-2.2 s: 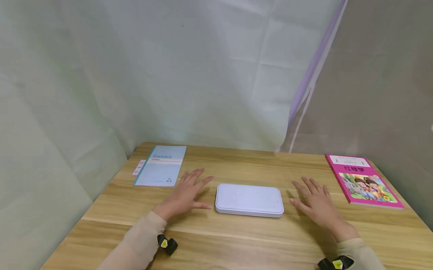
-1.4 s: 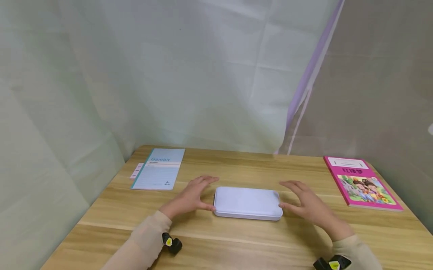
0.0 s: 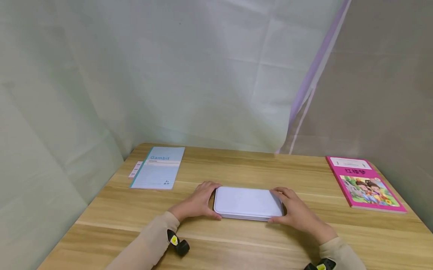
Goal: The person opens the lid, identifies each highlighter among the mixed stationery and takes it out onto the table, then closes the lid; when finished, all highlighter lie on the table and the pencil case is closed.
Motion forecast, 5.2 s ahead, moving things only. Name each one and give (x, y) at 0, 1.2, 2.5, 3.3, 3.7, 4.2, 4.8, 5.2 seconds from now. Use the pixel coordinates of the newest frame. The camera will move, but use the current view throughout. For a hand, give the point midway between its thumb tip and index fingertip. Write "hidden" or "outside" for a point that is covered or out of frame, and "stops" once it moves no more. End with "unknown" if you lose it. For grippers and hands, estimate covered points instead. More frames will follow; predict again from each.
right hand: (262, 206) (263, 206) (262, 203) (265, 199) (267, 196) (268, 184) (267, 178) (268, 177)

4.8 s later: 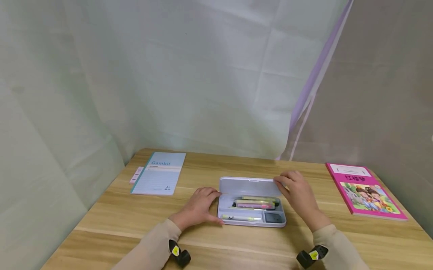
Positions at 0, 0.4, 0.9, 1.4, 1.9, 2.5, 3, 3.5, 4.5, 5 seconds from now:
left hand: (215, 209) (216, 209) (216, 209) (216, 209) (216, 210) (216, 210) (216, 210) (216, 207) (217, 199) (216, 200)
right hand: (269, 183) (269, 182) (268, 181) (265, 180) (261, 183) (261, 185) (262, 182) (263, 179) (267, 195) (267, 206)

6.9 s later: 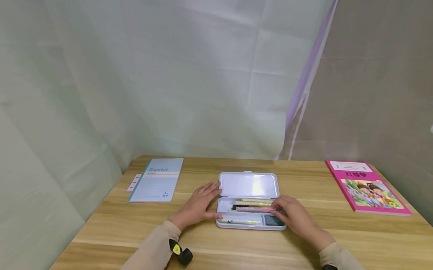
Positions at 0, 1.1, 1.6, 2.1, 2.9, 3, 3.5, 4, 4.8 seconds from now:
pink highlighter: (256, 209) (270, 199) (281, 197) (294, 194) (304, 200) (305, 200) (307, 203) stops
right hand: (265, 211) (280, 201) (291, 198) (303, 196) (314, 201) (315, 202) (317, 206) (315, 207) (318, 200)

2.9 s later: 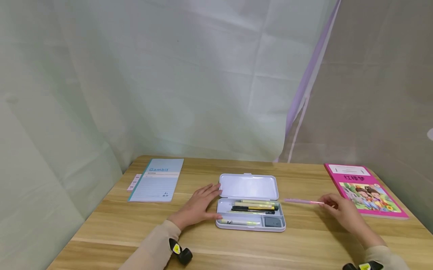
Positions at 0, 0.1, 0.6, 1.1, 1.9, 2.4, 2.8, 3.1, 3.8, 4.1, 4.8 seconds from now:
right hand: (313, 203) (314, 204) (316, 208) (314, 209) (317, 202) (311, 192) (301, 189) (293, 192) (275, 202) (269, 206) (262, 209)

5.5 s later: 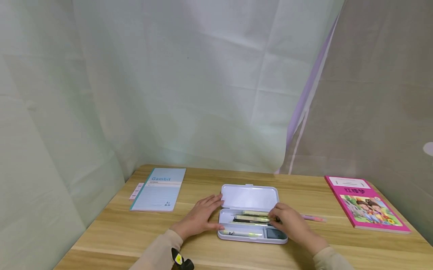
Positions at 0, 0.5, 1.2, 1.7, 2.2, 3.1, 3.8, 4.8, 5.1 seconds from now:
pale yellow highlighter: (254, 218) (254, 219) (259, 218) (262, 218) (270, 216) (291, 216) (301, 218) (311, 225) (310, 225)
right hand: (263, 222) (264, 222) (268, 219) (272, 219) (281, 217) (301, 218) (313, 221) (322, 229) (321, 229)

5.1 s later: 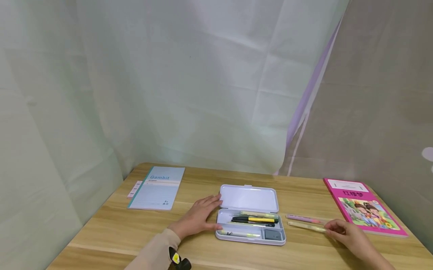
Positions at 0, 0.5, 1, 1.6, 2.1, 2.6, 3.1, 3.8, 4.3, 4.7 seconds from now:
right hand: (319, 231) (318, 232) (319, 231) (320, 218) (306, 210) (289, 210) (275, 213) (264, 217) stops

